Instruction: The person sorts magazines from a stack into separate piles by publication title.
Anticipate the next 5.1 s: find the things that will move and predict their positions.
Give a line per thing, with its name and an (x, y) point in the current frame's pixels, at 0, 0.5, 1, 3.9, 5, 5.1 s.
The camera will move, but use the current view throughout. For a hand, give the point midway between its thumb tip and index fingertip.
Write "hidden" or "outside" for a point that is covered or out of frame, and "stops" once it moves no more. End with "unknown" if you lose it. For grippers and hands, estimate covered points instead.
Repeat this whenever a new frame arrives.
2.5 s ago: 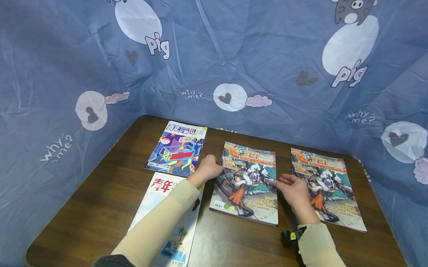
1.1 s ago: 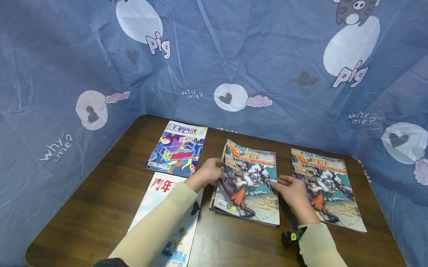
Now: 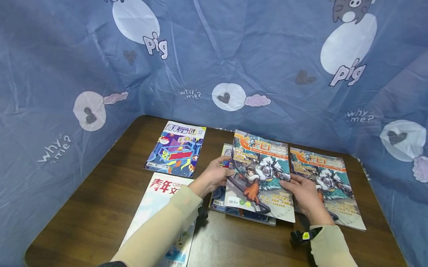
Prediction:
orange-titled comic magazine: (261, 175) (277, 177) (301, 181) (326, 186) stops
left hand: (231, 163) (245, 164) (267, 167) (293, 184) (283, 169) (280, 169)
right hand: (280, 175) (296, 177) (320, 181) (348, 186) (328, 167) (324, 167)

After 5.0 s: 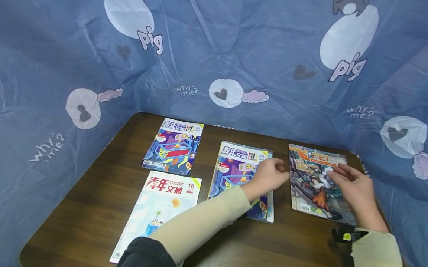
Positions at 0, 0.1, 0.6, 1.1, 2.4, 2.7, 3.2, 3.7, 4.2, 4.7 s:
left hand: (281, 167) (278, 167) (252, 165) (228, 166) (214, 165) (213, 164) (214, 166) (215, 166) (220, 169) (219, 163)
right hand: (326, 165) (323, 165) (303, 167) (288, 171) (268, 176) (265, 175) stops

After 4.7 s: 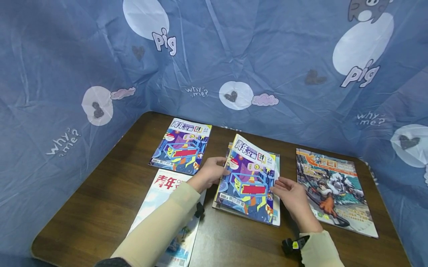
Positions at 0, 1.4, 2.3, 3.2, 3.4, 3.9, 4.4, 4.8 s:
purple illustrated magazine: (249, 178) (220, 153) (196, 143) (189, 145) stops
left hand: (226, 165) (198, 147) (178, 141) (170, 141) (169, 141) (170, 140) (184, 140) (203, 145)
right hand: (270, 179) (237, 158) (211, 145) (204, 149) (205, 149) (208, 151) (217, 146) (229, 145)

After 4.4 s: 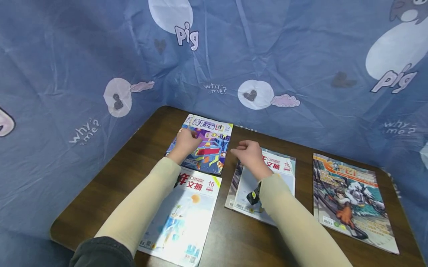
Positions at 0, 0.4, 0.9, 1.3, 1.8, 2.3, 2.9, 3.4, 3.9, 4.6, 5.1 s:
left hand: (199, 137) (218, 143) (231, 151) (234, 158) (237, 163) (241, 160) (245, 148) (245, 151) (247, 151) (250, 155) (252, 156)
right hand: (233, 145) (245, 145) (269, 158) (284, 169) (289, 179) (289, 187) (292, 198) (291, 204) stops

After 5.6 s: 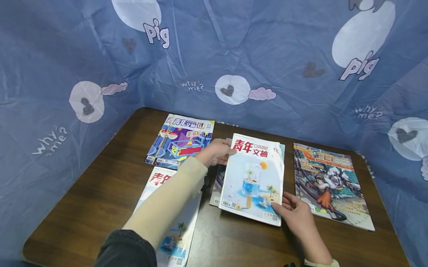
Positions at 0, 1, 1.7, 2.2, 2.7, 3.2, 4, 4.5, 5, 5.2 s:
white magazine with red title: (253, 177) (235, 182) (205, 195) (182, 210) (173, 216) stops
left hand: (234, 150) (215, 151) (187, 161) (168, 174) (162, 182) (162, 178) (182, 166) (206, 162) (214, 156) (214, 156)
right hand: (272, 194) (251, 205) (224, 220) (200, 234) (191, 242) (194, 243) (223, 208) (253, 183) (271, 173) (274, 172)

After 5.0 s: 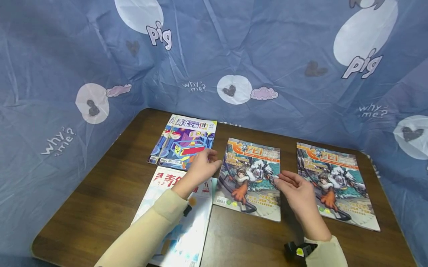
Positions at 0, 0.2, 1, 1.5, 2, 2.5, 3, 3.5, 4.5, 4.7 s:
orange-titled comic magazine: (250, 177) (250, 177) (250, 177) (250, 177) (251, 177) (252, 176) (254, 178) (254, 177) (265, 171) (272, 172)
left hand: (217, 156) (217, 156) (221, 154) (222, 154) (222, 156) (226, 157) (228, 161) (228, 157) (235, 154) (240, 155)
right hand: (274, 172) (277, 172) (279, 171) (277, 172) (276, 173) (276, 173) (277, 173) (277, 173) (285, 173) (290, 173)

